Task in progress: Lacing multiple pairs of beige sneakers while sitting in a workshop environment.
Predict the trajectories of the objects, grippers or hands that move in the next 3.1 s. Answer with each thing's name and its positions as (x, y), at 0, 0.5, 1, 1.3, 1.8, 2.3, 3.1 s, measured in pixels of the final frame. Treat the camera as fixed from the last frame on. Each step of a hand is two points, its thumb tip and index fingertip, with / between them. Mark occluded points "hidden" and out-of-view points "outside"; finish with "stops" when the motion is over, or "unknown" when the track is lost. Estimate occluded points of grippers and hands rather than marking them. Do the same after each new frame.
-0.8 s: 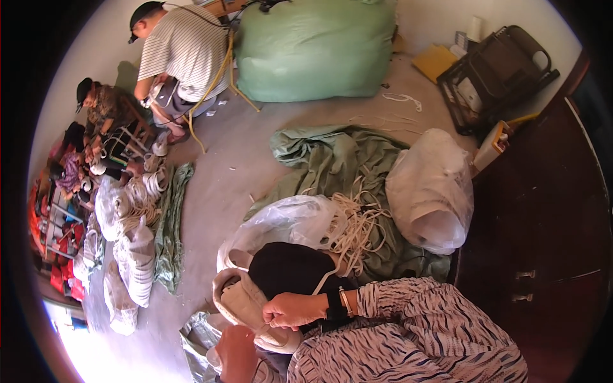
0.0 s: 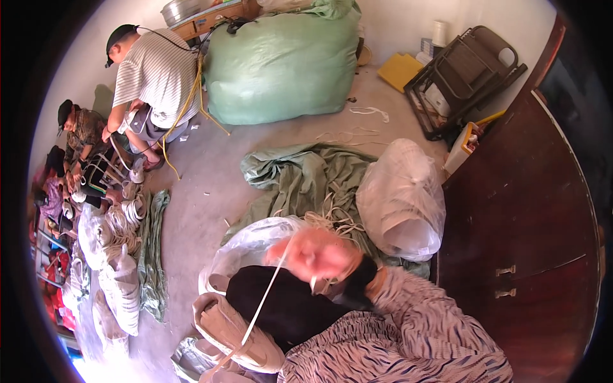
beige sneaker: (236, 333) (236, 333) (236, 333) (236, 333) (236, 333) (236, 333) (228, 323)
flat beige shoelace: (253, 322) (272, 326) (253, 338) (267, 335) (282, 317) (290, 318) (262, 335)
left hand: outside (119, 231)/(106, 240) outside (228, 356)/(233, 353) (232, 347)/(238, 347) (241, 342)/(237, 334) (252, 334)/(249, 332)
right hand: (306, 243)/(298, 257) (466, 129)/(464, 120) (295, 321)/(282, 311) (318, 311)/(325, 313) (457, 153)/(455, 163) (436, 182)/(434, 179) (265, 331)/(264, 328)

